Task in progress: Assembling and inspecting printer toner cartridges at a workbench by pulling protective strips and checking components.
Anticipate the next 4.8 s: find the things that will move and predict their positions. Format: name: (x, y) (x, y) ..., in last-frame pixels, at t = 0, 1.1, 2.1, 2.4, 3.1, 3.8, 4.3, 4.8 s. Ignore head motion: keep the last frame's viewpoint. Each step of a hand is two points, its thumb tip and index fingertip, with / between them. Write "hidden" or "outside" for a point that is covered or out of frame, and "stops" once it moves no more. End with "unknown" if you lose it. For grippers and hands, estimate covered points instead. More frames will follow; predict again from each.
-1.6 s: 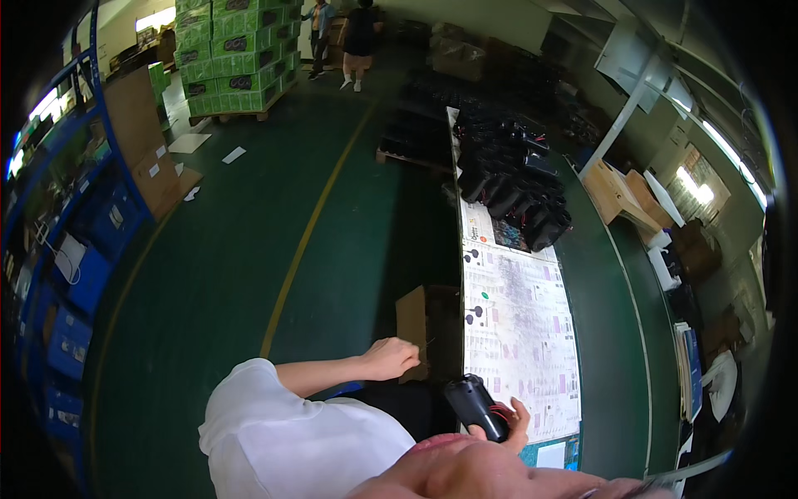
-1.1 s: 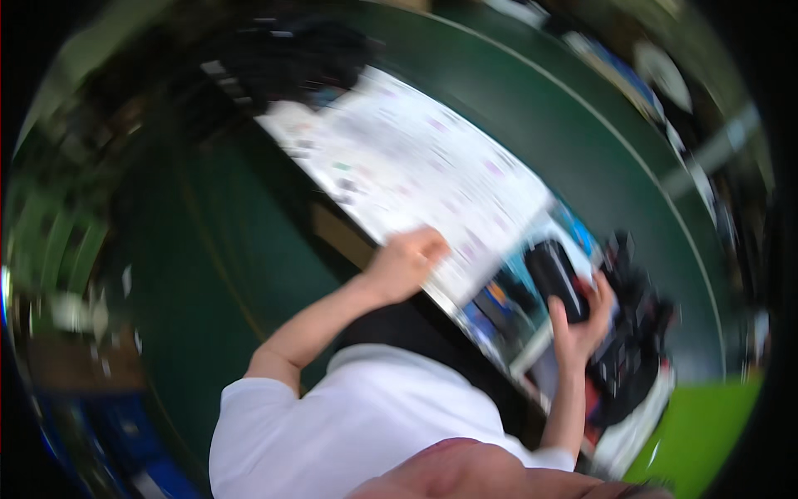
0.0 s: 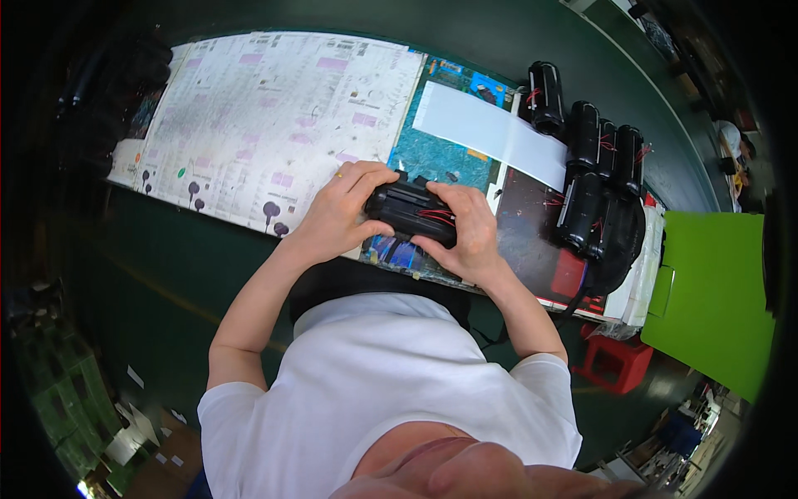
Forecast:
white glossy backing sheet: (490, 135) (473, 136) (407, 139) (342, 132) (217, 222) (219, 253) hidden hidden
thin white adhesive strip: hidden hidden hidden (338, 142) (310, 229) (347, 211) (348, 190) (389, 157)
left hand: (390, 234)/(392, 177) (399, 104)/(398, 103) (331, 128)/(335, 131) (292, 128)/(298, 132) (210, 247)/(208, 238) (225, 281)/(220, 279) (281, 206)/(278, 205) (240, 195)/(237, 195)
right hand: (421, 239)/(437, 189) (417, 95)/(421, 88) (351, 132)/(340, 125) (344, 146)/(314, 120) (330, 208)/(332, 209) (375, 200)/(370, 199) (374, 172)/(382, 171) (429, 122)/(430, 120)

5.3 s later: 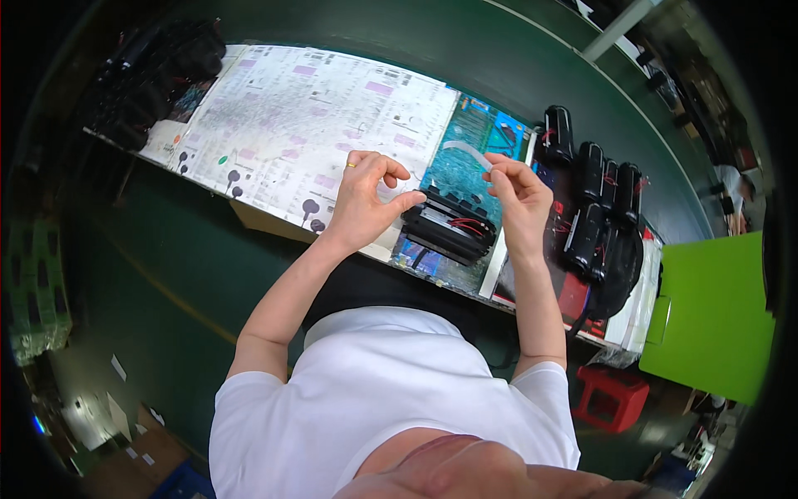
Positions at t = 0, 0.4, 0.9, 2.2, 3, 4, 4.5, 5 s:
thin white adhesive strip: (468, 148) (469, 168) (461, 194) (459, 212) (442, 200) (451, 234) (453, 229) (456, 230)
left hand: (418, 199)/(401, 184) (443, 179)/(427, 164) (434, 184)/(426, 183) (432, 203)/(427, 201) (427, 221)/(430, 186) (425, 220)/(414, 217) (428, 216)/(416, 213) (425, 221)/(421, 206)
right hand: (493, 171)/(488, 168) (495, 190)/(490, 187) (485, 205)/(484, 207) (489, 225)/(494, 228) (458, 208)/(467, 198) (476, 246)/(487, 246) (477, 241)/(485, 242) (481, 261)/(489, 248)

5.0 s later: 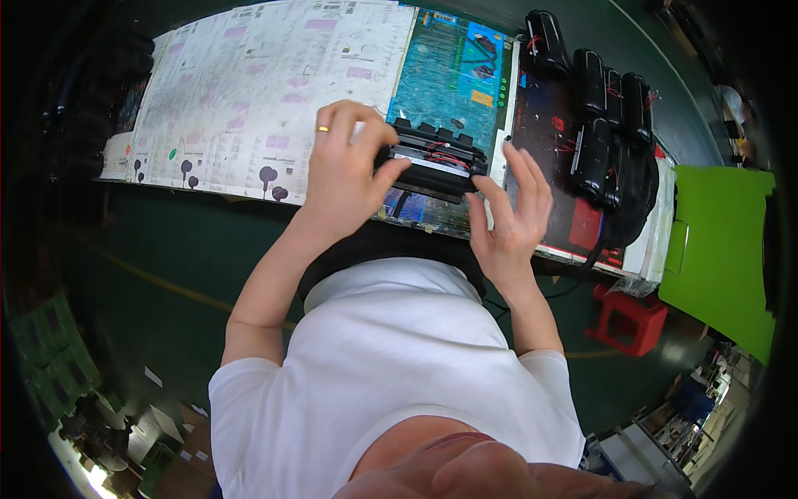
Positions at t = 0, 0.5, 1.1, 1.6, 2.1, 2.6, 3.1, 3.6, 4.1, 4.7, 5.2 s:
black cylindrical cartridge with red wires: (433, 158) (428, 165) (625, 79) (621, 88) stops
white sheet of adhesive strips: hidden (653, 225) (653, 225) (653, 225) (648, 233) (656, 253) (716, 181) (496, 48) (483, 30) (465, 73) (465, 72)
left hand: (397, 161)/(387, 146) (419, 181)/(398, 159) (381, 150)/(374, 145) (372, 153)/(363, 151) (371, 151)/(365, 149) (376, 150)/(371, 147) (458, 99)/(455, 44) (488, 19)/(474, 20) (492, 63)/(496, 59) (473, 103)/(472, 100) (475, 102)/(470, 97)
right hand: (472, 197)/(480, 182) (448, 187)/(466, 179) (614, 95)/(634, 101) (626, 161)/(646, 162) (619, 260)/(619, 264) (667, 329)/(669, 327) (678, 154)/(695, 156) (598, 117)/(604, 92) (556, 85)/(558, 78) (520, 126)/(519, 124) (533, 121)/(547, 115)

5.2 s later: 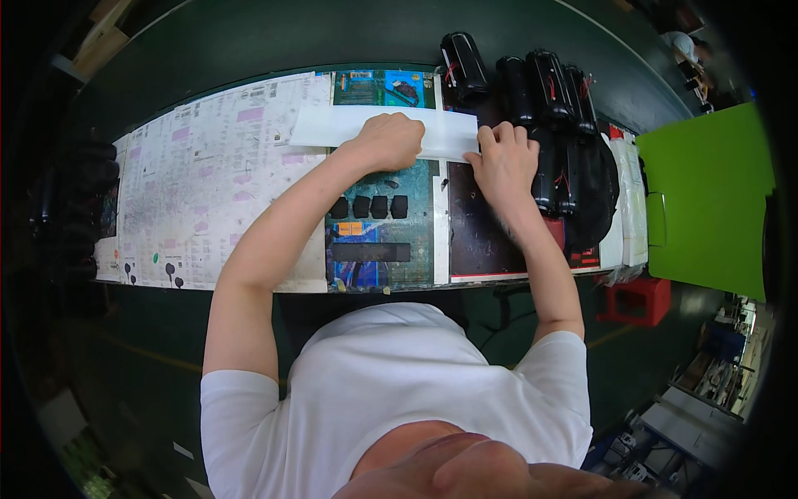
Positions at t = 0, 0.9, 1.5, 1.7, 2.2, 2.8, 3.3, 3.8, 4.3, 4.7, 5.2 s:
white sheet of adhesive strips: (387, 130) (385, 129) (373, 130) (372, 127) (373, 124) (383, 130) (354, 133) (352, 150) (374, 144) (384, 141) (383, 147)
thin white adhesive strip: hidden hidden hidden hidden hidden hidden hidden hidden (500, 140) (466, 127) (474, 112)
left hand: (410, 149)/(405, 145) (378, 147)/(363, 147) (345, 150)/(324, 152) (335, 151)/(307, 153) (312, 148)/(285, 146) (368, 145)/(361, 141) (433, 148)/(438, 127) (437, 137)/(429, 132) (463, 122)/(458, 121) (449, 125)/(442, 107) (95, 159)/(88, 163)
right hand: (470, 151)/(482, 141) (404, 150)/(427, 151) (406, 151)/(429, 154) (407, 152)/(431, 153) (407, 151)/(432, 152) (439, 134)/(444, 122) (440, 143)/(450, 117) (462, 140)/(462, 130) (511, 140)/(512, 140) (478, 148)/(482, 136) (495, 135)/(500, 119)

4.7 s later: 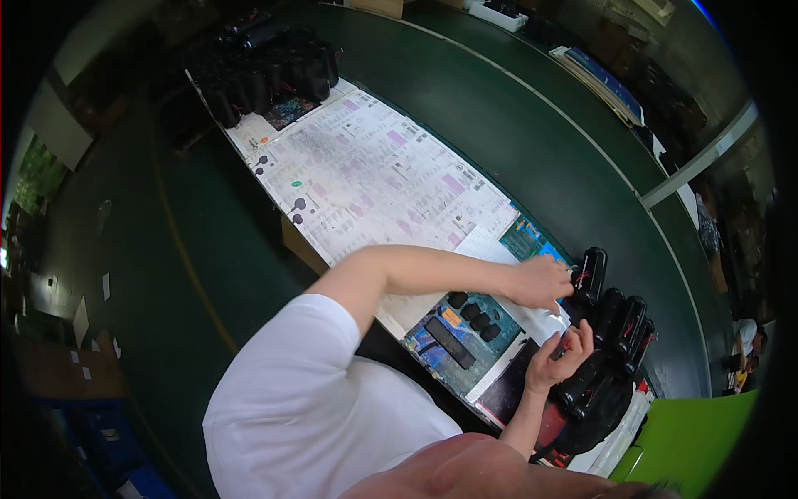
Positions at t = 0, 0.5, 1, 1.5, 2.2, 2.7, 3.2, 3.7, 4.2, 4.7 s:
thin white adhesive strip: (565, 317) (575, 311) (578, 292) (492, 320) (511, 310) (490, 323) (479, 326) (482, 326) (470, 314) (480, 324)
black cylindrical cartridge with red wires: hidden (314, 75) (412, 180) (460, 331) stops
left hand: (551, 307)/(557, 292) (319, 71)/(311, 67) (388, 187)/(375, 170) (427, 331)/(433, 310) (463, 330)/(458, 298) (466, 303)/(460, 299) (457, 310)/(453, 306) (462, 308)/(456, 305) (438, 341)/(462, 302) (453, 306)/(457, 292)
right hand: (560, 335)/(570, 330) (575, 335)/(587, 327) (555, 321)/(585, 309) (463, 359)/(496, 342) (490, 352)/(520, 331) (503, 344)/(506, 342) (494, 346)/(494, 349) (496, 345)/(500, 354) (483, 329)/(494, 319) (498, 344)/(510, 330)

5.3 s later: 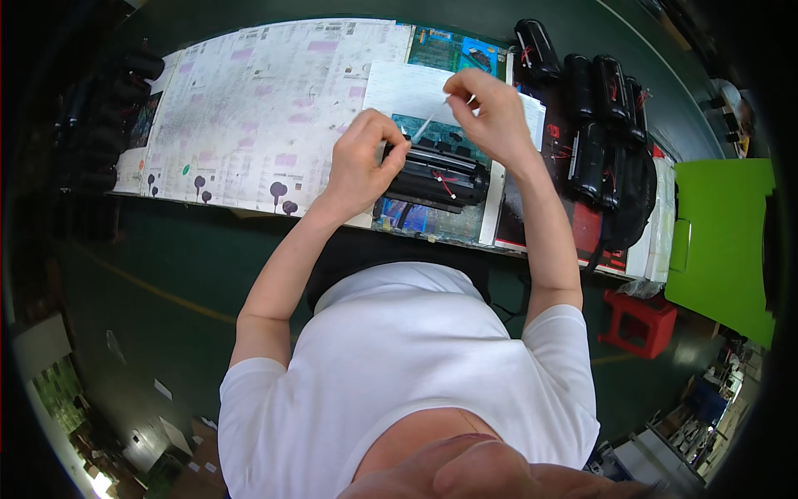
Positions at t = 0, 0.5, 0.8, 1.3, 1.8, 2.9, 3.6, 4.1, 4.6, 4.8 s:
thin white adhesive strip: (428, 121) (437, 189) (439, 176) (439, 179) (437, 182) hidden hidden hidden hidden hidden
black cylindrical cartridge with red wires: (434, 175) (434, 175) (434, 175) (435, 173) (437, 173) (548, 56) (555, 66) stops
black cylindrical cartridge with red wires: hidden hidden hidden hidden hidden hidden (137, 76) (189, 89) (421, 172) (426, 173)
left hand: (402, 149)/(398, 146) (403, 183)/(391, 180) (405, 167)/(389, 168) (399, 178)/(383, 171) (428, 193)/(426, 176) (357, 162)/(347, 159) (130, 73)/(120, 70) (176, 93)/(156, 81) (381, 151)/(371, 134) (388, 156)/(376, 137)
right hand: (452, 103)/(452, 96) (471, 194)/(471, 190) (472, 181)/(476, 179) (487, 184)/(493, 184) (444, 192)/(449, 179) (546, 70)/(559, 69) (471, 145)/(467, 134) (472, 139)/(477, 126) (448, 196)/(458, 150) (454, 197)/(464, 152)

